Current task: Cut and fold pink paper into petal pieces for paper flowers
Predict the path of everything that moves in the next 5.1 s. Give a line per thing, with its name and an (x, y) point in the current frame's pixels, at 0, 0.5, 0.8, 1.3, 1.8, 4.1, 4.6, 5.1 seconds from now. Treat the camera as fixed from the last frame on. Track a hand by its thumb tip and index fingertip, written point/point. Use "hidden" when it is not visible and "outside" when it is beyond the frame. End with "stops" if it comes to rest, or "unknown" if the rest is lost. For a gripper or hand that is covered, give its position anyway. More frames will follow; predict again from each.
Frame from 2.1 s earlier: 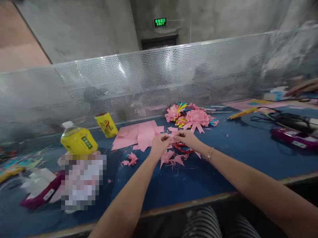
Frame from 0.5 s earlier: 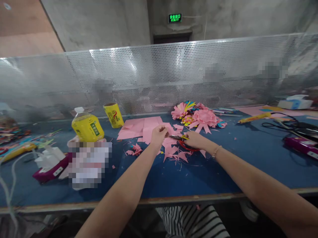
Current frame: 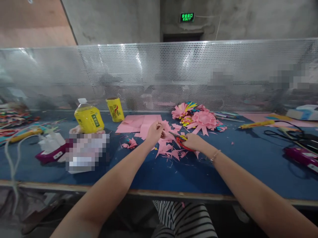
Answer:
red and yellow scissors: (181, 139) (184, 136) (182, 137) (181, 137) (180, 137) (188, 134) (188, 133) (187, 137)
small pink paper piece: (164, 128) (165, 125) (164, 125) (164, 123) (163, 123) hidden hidden (144, 134)
right hand: (180, 141)/(185, 143) (177, 133)/(179, 137) (176, 136)/(178, 141) (175, 136)/(178, 142) (173, 138)/(179, 142) (185, 127)/(180, 131) (180, 129)/(183, 134) (179, 135)/(184, 135)

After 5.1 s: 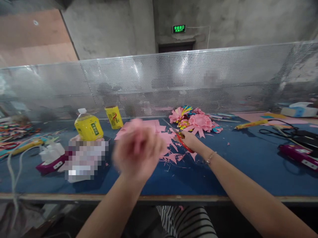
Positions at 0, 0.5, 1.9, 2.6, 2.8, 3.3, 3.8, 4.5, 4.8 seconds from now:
red and yellow scissors: (182, 140) (179, 148) stops
small pink paper piece: (138, 140) (169, 136) (171, 136) (172, 138) (171, 138) (172, 136) (172, 135) stops
left hand: (154, 127)/(162, 136) (169, 135)/(165, 137) (172, 139)/(172, 136) (168, 139)/(170, 136) (169, 140)/(171, 136) (172, 139)/(168, 139) (167, 134)/(167, 135) (169, 135)/(164, 135) (170, 136)/(167, 135)
right hand: (175, 138)/(180, 138) (174, 138)/(174, 140) (173, 138)/(175, 137) (176, 137)/(175, 135) (175, 137)/(174, 135) (176, 138)/(174, 132) (178, 136)/(173, 135) (178, 135)/(173, 132) (178, 135)/(174, 132)

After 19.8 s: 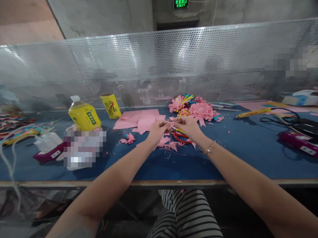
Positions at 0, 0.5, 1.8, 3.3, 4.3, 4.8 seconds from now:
right hand: (173, 124)/(172, 122) (176, 123)/(170, 121) (174, 124)/(173, 125) (172, 123)/(172, 129) stops

